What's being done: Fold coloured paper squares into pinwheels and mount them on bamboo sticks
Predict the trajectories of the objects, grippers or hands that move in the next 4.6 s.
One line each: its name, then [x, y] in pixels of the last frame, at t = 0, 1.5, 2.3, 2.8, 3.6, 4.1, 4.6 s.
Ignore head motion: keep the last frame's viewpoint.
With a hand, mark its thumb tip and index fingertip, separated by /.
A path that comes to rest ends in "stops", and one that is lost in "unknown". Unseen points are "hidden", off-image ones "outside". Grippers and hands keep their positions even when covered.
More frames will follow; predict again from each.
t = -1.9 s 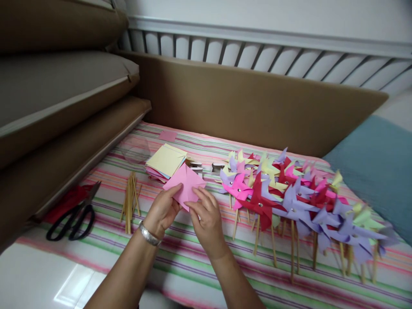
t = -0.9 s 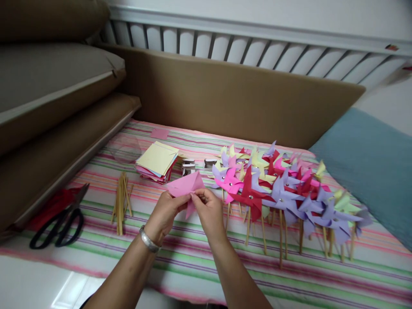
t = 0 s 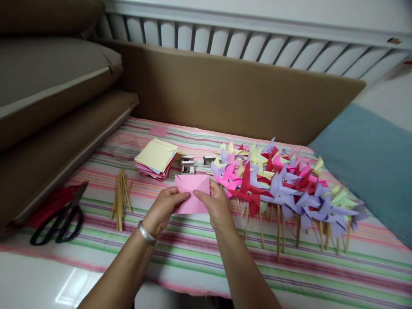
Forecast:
pink paper pinwheel: [192, 192] [185, 185] [184, 187] [199, 222] hidden hidden hidden
left hand: [193, 193]/[190, 194] [184, 189]/[183, 190] [187, 196]/[185, 195] [195, 225]/[195, 224] unknown
right hand: [195, 190]/[198, 179] [186, 193]/[184, 195] [187, 193]/[187, 195] [201, 226]/[196, 195] unknown

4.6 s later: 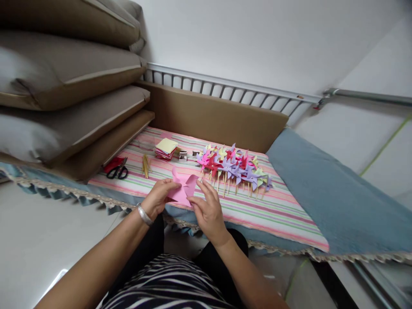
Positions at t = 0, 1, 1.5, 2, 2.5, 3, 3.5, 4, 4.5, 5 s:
pink paper pinwheel: [183, 189] [188, 192] [186, 192] [190, 202] [190, 191] [188, 192] [187, 191] [186, 192] [188, 194] [190, 193]
left hand: [186, 185]/[181, 186] [190, 196]/[188, 197] [189, 194]/[187, 194] [189, 200]/[184, 200] [192, 191]/[192, 190] [190, 188]/[188, 189] [190, 187]/[186, 189] [191, 189]/[188, 190] [191, 190]/[187, 191] [192, 191]/[191, 189]
right hand: [196, 202]/[186, 198] [193, 195]/[191, 196] [191, 195]/[189, 194] [189, 197]/[186, 181] [192, 187]/[196, 173] [193, 187]/[196, 177] [198, 193]/[192, 188] [199, 190]/[192, 188] [194, 189]/[194, 187] [196, 186]/[196, 187]

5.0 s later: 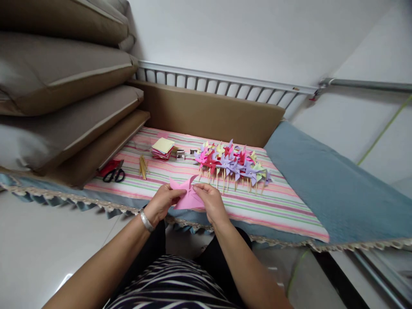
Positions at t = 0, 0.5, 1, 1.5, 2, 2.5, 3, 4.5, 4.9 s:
right hand: [193, 186]/[193, 187] [193, 192]/[192, 185] [196, 190]/[192, 191] [196, 189]/[192, 192] [193, 189]/[192, 188] [190, 195]/[192, 182] [191, 190]/[199, 173] [189, 196]/[188, 198] [191, 196]/[189, 198]

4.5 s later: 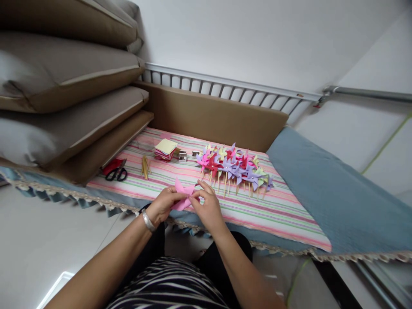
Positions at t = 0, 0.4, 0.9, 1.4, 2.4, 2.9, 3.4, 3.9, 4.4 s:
pink paper pinwheel: [185, 197] [185, 197] [185, 195] [189, 198] [165, 170] [159, 167] [158, 164] [160, 164] [158, 159]
left hand: [190, 196]/[190, 193] [192, 197]/[192, 193] [187, 193]/[185, 194] [191, 197]/[190, 196] [166, 169]/[166, 170] [159, 165]/[160, 167] [158, 162]/[160, 165] [159, 162]/[160, 164] [160, 158]/[157, 162]
right hand: [191, 197]/[191, 199] [193, 197]/[191, 200] [193, 190]/[195, 187] [188, 197]/[190, 199] [180, 158]/[182, 157] [178, 158]/[181, 157] unknown

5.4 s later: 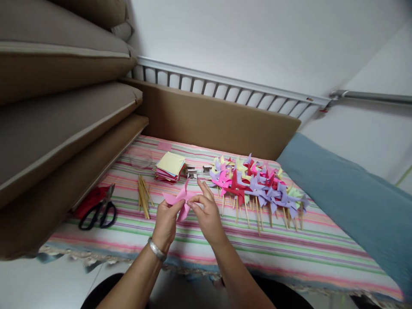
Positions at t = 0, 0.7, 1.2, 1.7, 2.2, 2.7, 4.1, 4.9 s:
pink paper pinwheel: [183, 199] [184, 201] [185, 204] [185, 204] [184, 205] [183, 205] [152, 218] outside
left hand: [186, 198]/[183, 196] [188, 200]/[187, 199] [189, 202]/[188, 201] [190, 204]/[190, 201] [189, 206]/[189, 202] [187, 205]/[187, 200] [153, 217]/[154, 218] outside
right hand: [190, 202]/[188, 204] [191, 202]/[190, 205] [192, 203]/[190, 206] [192, 203]/[191, 205] [189, 203]/[190, 205] [187, 202]/[189, 205] [143, 173]/[144, 174] [248, 303]/[244, 303]

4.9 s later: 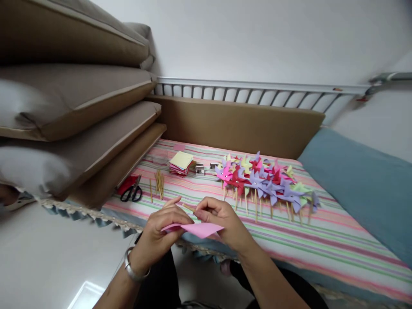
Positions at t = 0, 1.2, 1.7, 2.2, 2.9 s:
pink paper pinwheel: [196, 229] [229, 252] [228, 245] [224, 234] [220, 231]
bamboo stick: [191, 209] [217, 233] [216, 228] [212, 223] hidden
left hand: [187, 226]/[193, 227] [211, 239]/[220, 243] [214, 236]/[221, 238] [211, 233]/[216, 234] [209, 229]/[208, 227]
right hand: [195, 211]/[196, 215] [225, 237]/[215, 232] [227, 232]/[218, 228] [227, 228]/[217, 226] [226, 227]/[215, 220]

